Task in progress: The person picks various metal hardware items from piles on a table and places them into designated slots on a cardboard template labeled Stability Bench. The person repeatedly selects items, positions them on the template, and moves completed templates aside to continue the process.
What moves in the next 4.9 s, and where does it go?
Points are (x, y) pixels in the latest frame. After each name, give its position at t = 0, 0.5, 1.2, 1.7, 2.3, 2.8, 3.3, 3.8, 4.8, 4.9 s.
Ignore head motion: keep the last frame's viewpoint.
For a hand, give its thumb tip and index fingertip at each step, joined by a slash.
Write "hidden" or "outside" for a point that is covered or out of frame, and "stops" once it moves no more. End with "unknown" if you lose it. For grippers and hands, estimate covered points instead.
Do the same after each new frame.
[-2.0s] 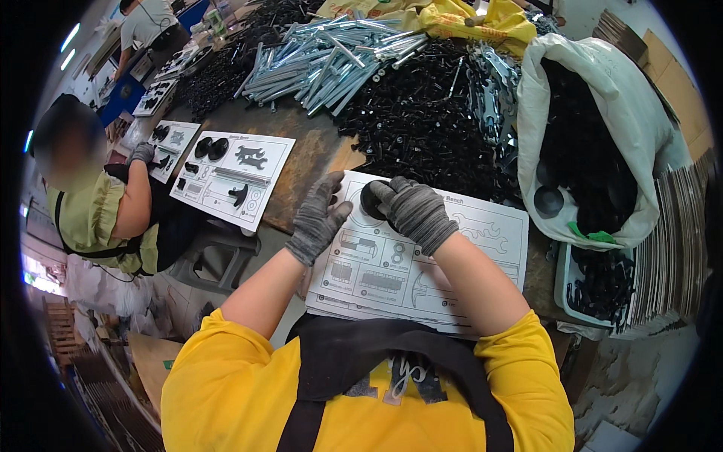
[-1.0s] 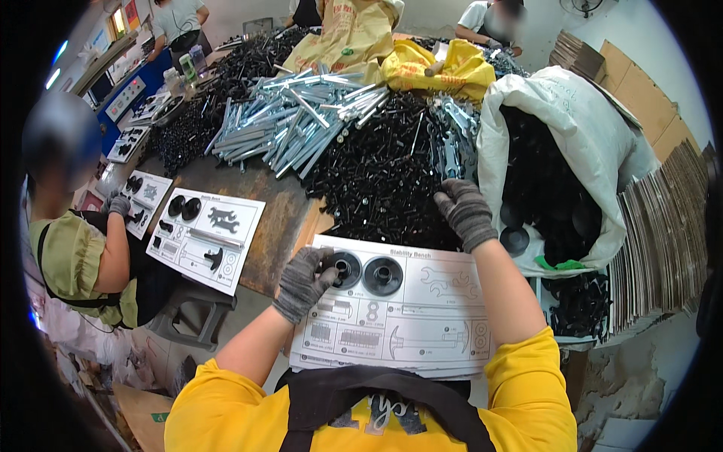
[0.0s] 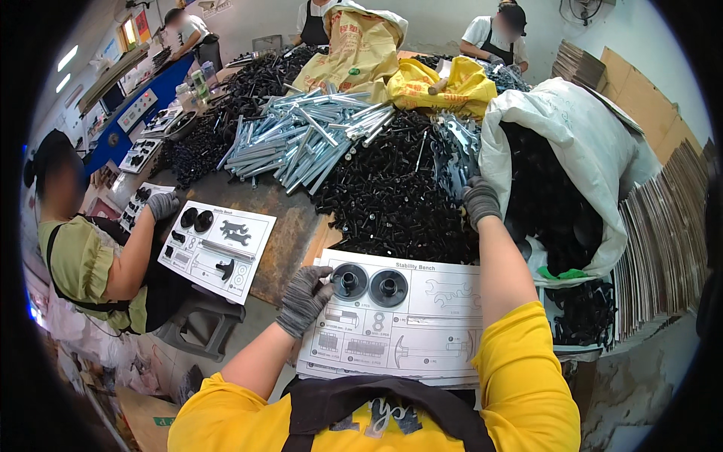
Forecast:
flat metal wrench: (465, 190) (483, 198) (466, 248) (452, 284) (450, 288) stops
flat metal wrench: (465, 195) (478, 206) (466, 297) (459, 302) stops
pair of silver metal rods: hidden hidden hidden hidden hidden (320, 171) (328, 167) (460, 322) (448, 322) (448, 322)
left hand: (333, 288)/(329, 272) (388, 255)/(389, 229) (426, 266)/(425, 253) (426, 287)/(430, 281) (427, 289)/(429, 283) (326, 188)/(313, 180) (320, 190)/(317, 191) (422, 332)/(419, 322) (346, 296)/(350, 282) (338, 290)/(343, 277)
right hand: (465, 188)/(469, 185) (485, 202)/(483, 199) (481, 301)/(481, 294) (470, 305)/(479, 294) (471, 306)/(477, 293) (511, 319)/(516, 307) (569, 321)/(572, 315) (546, 324)/(552, 323) (461, 354)/(462, 341) (470, 344)/(474, 330)

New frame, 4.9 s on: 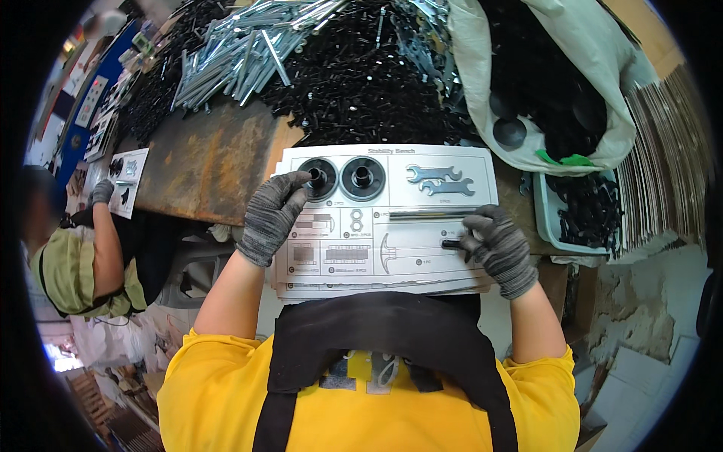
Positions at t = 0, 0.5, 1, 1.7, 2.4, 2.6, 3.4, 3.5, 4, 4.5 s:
long black bolt: hidden hidden hidden hidden (312, 228) (289, 223) (296, 219) (298, 218) (307, 213) (310, 219)
left hand: (303, 194)/(306, 178) (311, 150)/(309, 133) (357, 57)/(349, 38) (350, 48)/(344, 33) (300, 236)/(321, 205) (287, 226)/(289, 217) (295, 223)/(287, 220) (305, 231)/(299, 233) (297, 221)/(298, 210) (311, 232)/(305, 213)
right hand: (467, 241)/(469, 223) (448, 167)/(449, 154) (423, 176)/(426, 163) (420, 179)/(421, 164) (341, 224)/(337, 205) (352, 229)/(353, 217) (342, 227)/(350, 223) (337, 236)/(346, 227) (344, 238)/(346, 225) (332, 231)/(336, 213)

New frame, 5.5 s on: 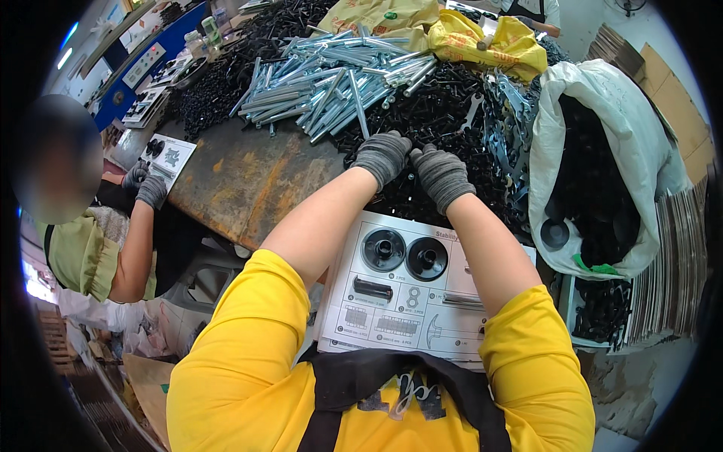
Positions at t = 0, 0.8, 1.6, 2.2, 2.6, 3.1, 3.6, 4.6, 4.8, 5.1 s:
white cardboard template: (432, 294) (432, 294) (432, 294) (432, 294) (432, 294) (433, 293) (423, 288) (285, 242) (276, 227) (259, 208)
bunch of short black bolts: hidden hidden (356, 302) (359, 301) (354, 302) (188, 207) stops
left hand: (402, 158)/(403, 147) (410, 168)/(408, 161) (353, 325)/(345, 309) (358, 326)/(362, 306) (363, 325)/(363, 304) (342, 328)/(337, 297) (330, 328)/(324, 293) (241, 268)/(255, 251) (228, 253)/(240, 238) (214, 233)/(224, 225)
right hand: (427, 167)/(421, 153) (434, 181)/(431, 172) (377, 309)/(371, 299) (371, 328)/(375, 316) (407, 333)/(403, 318) (528, 307)/(531, 292) (524, 312)/(521, 291) (373, 283)/(359, 255) (386, 270)/(373, 249) (426, 269)/(417, 248)

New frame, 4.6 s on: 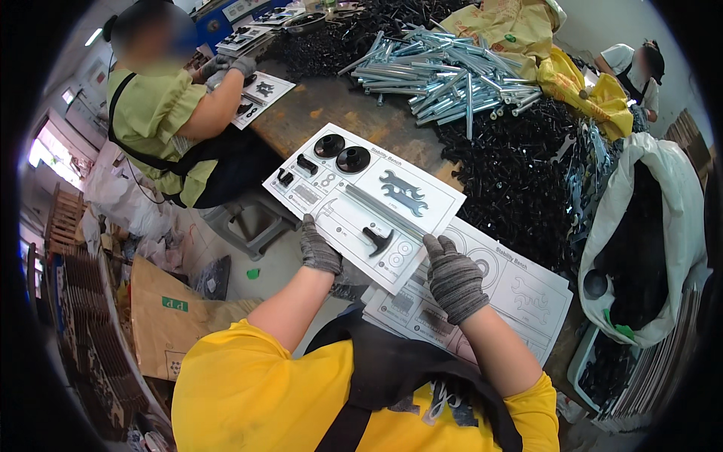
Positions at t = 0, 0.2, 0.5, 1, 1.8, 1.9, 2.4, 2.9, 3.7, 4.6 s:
white cardboard template: (364, 203) (353, 189) (341, 167) (339, 160) stops
bunch of short black bolts: (285, 177) (285, 177) (285, 177) (285, 177) (285, 177) (285, 177) (285, 177) (270, 132) (274, 135) (275, 137)
left hand: (308, 212)/(327, 202) (298, 195)/(315, 186) (289, 173)/(300, 169) (309, 158)/(293, 150) (419, 157)/(427, 150) (378, 140)/(387, 130) (261, 123)/(262, 120) (269, 133)/(271, 130) (278, 140)/(284, 133) (278, 137)/(282, 128)
right hand: (436, 268)/(432, 238) (453, 259)/(448, 237) (489, 271)/(488, 248) (498, 295)/(500, 279) (495, 295)/(499, 282) (496, 296)/(499, 282) (503, 296)/(505, 284) stops

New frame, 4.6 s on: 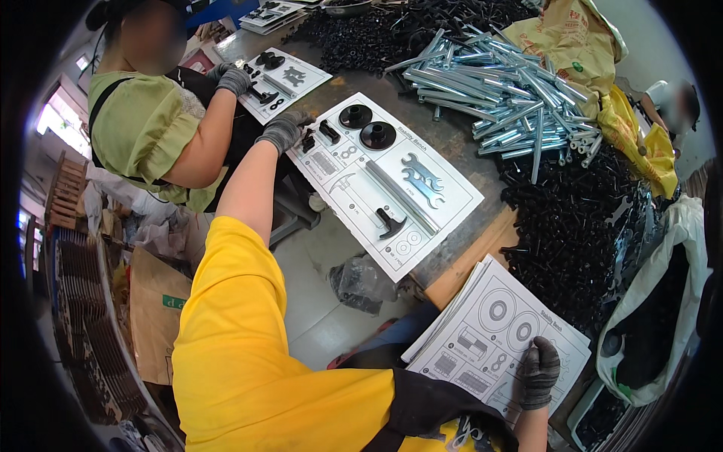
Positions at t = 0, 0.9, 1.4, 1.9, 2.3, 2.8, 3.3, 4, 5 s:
bunch of short black bolts: (307, 141) (307, 141) (307, 142) (334, 158) stops
pair of silver metal rods: hidden hidden hidden hidden (526, 135) (585, 286) (530, 369) (531, 374) (542, 384)
left hand: (307, 136)/(312, 125) (299, 155)/(313, 132) (297, 153)/(310, 127) (475, 153)/(479, 135) (526, 163)/(509, 154) (556, 297)/(559, 290) (505, 363)/(519, 357) (508, 373)/(518, 360) (576, 365)/(584, 348)
right hand: (535, 352)/(538, 342) (533, 351)/(536, 343) (534, 351)/(536, 342) (525, 349)/(528, 341) (524, 347)/(527, 338) (568, 360)/(569, 349) (600, 407)/(605, 402) (578, 363)/(591, 362) (568, 378)/(562, 368)

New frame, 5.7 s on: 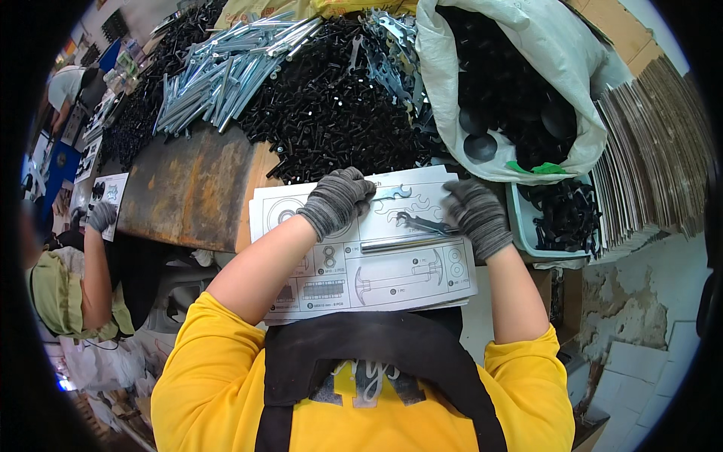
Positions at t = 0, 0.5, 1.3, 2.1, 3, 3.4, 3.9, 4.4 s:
flat metal wrench: (390, 193) (406, 202) (401, 204) (401, 204) (401, 204) (401, 204) (401, 204) hidden
black plastic disc: hidden hidden (481, 148) (493, 113) (292, 219) stops
black plastic disc: hidden hidden hidden (501, 110) (335, 215) stops
left hand: (363, 206)/(372, 190) (380, 210)/(387, 199) (368, 212)/(385, 198) (372, 204)/(380, 181) (292, 227)/(295, 204) (280, 193)/(275, 170) (268, 127)/(273, 103) (255, 128)/(259, 112)
right hand: (445, 203)/(447, 192) (430, 223)/(434, 211) (472, 156)/(487, 132) (499, 115)/(500, 113) (338, 220)/(337, 202) (353, 179)/(353, 159) (305, 104)/(303, 94) (292, 112)/(286, 104)

